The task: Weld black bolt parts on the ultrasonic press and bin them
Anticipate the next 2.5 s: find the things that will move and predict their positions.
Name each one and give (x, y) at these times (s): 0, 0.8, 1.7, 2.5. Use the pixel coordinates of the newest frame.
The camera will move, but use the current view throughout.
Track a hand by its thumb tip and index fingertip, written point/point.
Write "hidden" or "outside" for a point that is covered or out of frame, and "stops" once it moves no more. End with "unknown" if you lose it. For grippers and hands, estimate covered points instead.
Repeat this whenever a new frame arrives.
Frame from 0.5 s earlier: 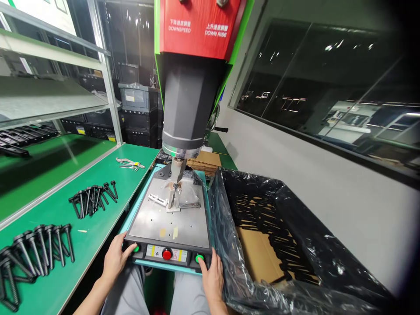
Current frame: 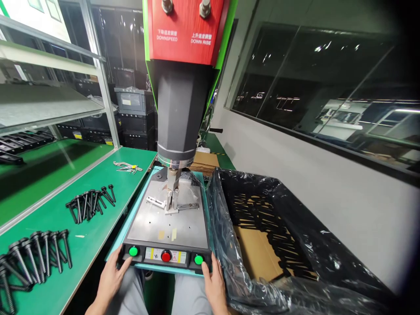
black plastic bolt: (173, 198) (173, 198) (173, 196) (130, 246)
left hand: (129, 257)/(124, 245) (143, 261)/(140, 253) (142, 270)/(143, 265) (128, 264)/(130, 267)
right hand: (206, 263)/(210, 253) (173, 213)/(172, 207) (173, 188)/(172, 184) (142, 236)/(147, 229)

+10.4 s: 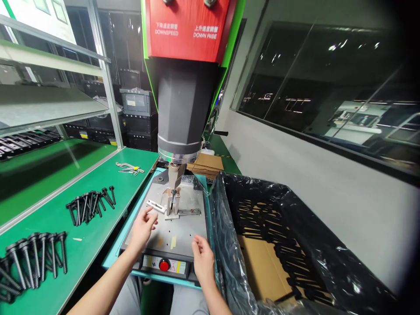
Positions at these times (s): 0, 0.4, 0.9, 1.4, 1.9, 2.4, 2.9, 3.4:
black plastic bolt: (173, 200) (173, 200) (173, 200) (173, 200) (173, 200) (173, 200) (172, 202) (159, 262)
left hand: (156, 212)/(151, 207) (135, 249)/(126, 234) (130, 253)/(126, 236) (130, 256)/(125, 236) (132, 234)/(129, 228) (166, 198)/(163, 189) (167, 190)/(166, 186) (158, 215)/(159, 211)
right hand: (193, 241)/(193, 236) (201, 266)/(213, 252) (202, 271)/(213, 256) (202, 274)/(213, 256) (189, 242)/(188, 236) (179, 202)/(180, 195) (173, 191)/(172, 188) (160, 239)/(165, 237)

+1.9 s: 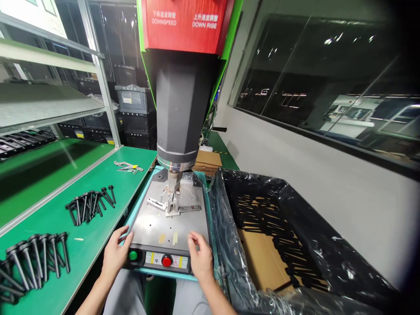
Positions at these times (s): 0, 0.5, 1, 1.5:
black plastic bolt: (173, 199) (173, 199) (173, 199) (163, 259)
left hand: (134, 233)/(131, 227) (167, 196)/(164, 187) (168, 188)/(166, 183) (160, 213)/(160, 209)
right hand: (191, 238)/(190, 232) (180, 199)/(181, 193) (173, 189)/(172, 185) (162, 236)/(167, 235)

